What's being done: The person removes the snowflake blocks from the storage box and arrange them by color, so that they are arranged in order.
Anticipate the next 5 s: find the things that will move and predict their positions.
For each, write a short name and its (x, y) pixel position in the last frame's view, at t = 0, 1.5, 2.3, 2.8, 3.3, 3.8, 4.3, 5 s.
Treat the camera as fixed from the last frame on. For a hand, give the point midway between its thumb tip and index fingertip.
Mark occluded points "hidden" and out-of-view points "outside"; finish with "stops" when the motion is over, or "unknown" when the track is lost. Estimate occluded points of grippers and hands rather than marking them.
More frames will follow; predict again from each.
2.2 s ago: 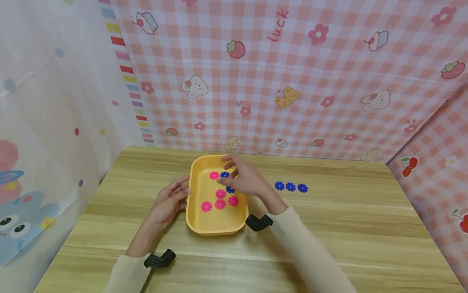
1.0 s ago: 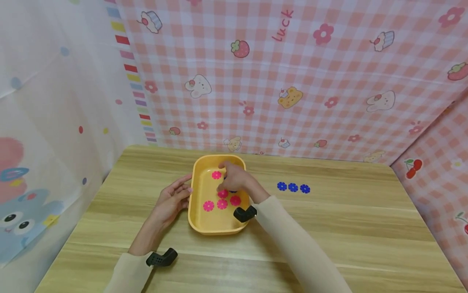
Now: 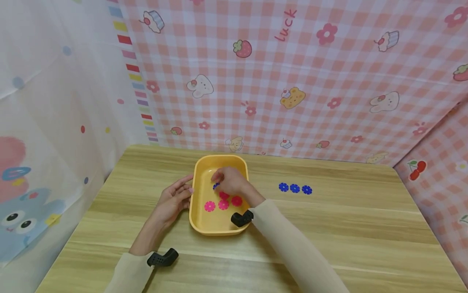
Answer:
blue snowflake block: (216, 186) (212, 188) (210, 186) (223, 184) (240, 181) (262, 176) (285, 177) (312, 183)
right hand: (214, 184) (214, 187) (214, 182) (226, 181) (242, 178) (263, 174) (284, 175) (311, 180)

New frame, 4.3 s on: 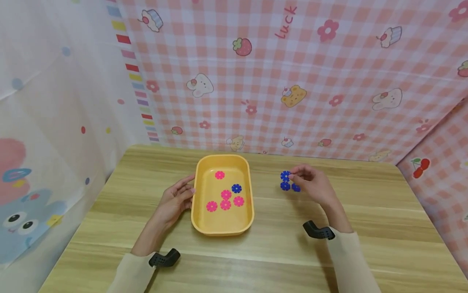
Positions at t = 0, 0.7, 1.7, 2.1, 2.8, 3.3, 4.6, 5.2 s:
blue snowflake block: (286, 176) (314, 182) (322, 191) stops
right hand: (286, 174) (313, 179) (320, 185) (317, 177) (295, 171) (270, 164) (213, 172) (214, 174)

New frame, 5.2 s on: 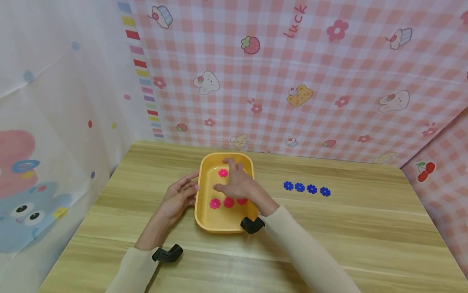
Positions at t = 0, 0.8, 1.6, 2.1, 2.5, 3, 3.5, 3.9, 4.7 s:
blue snowflake block: hidden (216, 186) (214, 185) (216, 186) (215, 185) (218, 183) (224, 183) (233, 182) (266, 181)
right hand: (218, 172) (215, 180) (217, 184) (217, 185) (219, 183) (221, 181) (228, 181) (236, 180) (266, 180)

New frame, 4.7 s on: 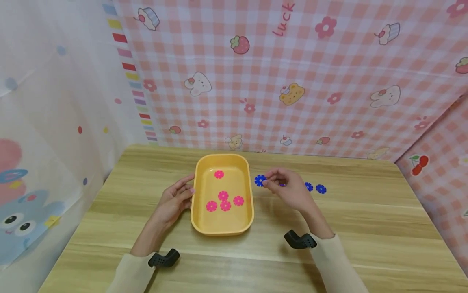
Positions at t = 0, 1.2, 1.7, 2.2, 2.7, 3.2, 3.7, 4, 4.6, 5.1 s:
blue snowflake block: (260, 181) (315, 181) (329, 187) (333, 189) stops
right hand: (261, 179) (314, 179) (327, 185) (332, 186) (332, 188) (329, 182) (314, 180) (303, 178) (276, 177) (241, 181)

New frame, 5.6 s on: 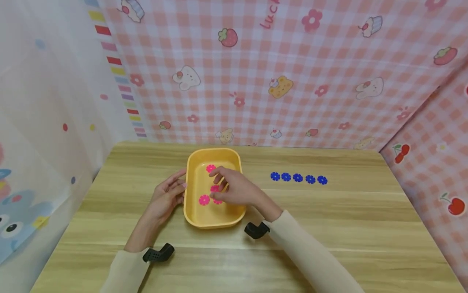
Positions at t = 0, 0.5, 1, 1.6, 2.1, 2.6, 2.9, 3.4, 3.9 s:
pink snowflake block: (204, 199) (204, 199) (204, 200) (203, 206) (203, 207) (206, 205) (203, 202) (209, 190) (230, 188)
right hand: (210, 185) (205, 194) (207, 198) (207, 199) (205, 203) (207, 202) (205, 199) (211, 189) (231, 185)

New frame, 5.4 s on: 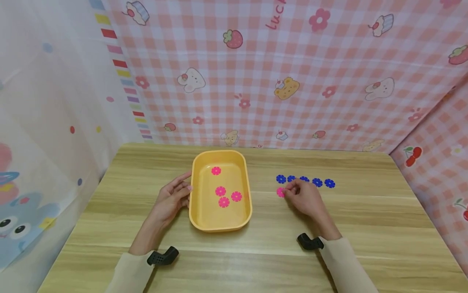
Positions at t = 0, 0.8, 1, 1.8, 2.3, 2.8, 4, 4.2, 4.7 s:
pink snowflake block: (221, 191) (221, 191) (221, 191) (221, 191) (221, 191) (221, 191) (209, 200) (208, 200) (213, 197)
right hand: (283, 189) (277, 180) (271, 178) (232, 182) (216, 188) (214, 186) (210, 196) (211, 196) (217, 194)

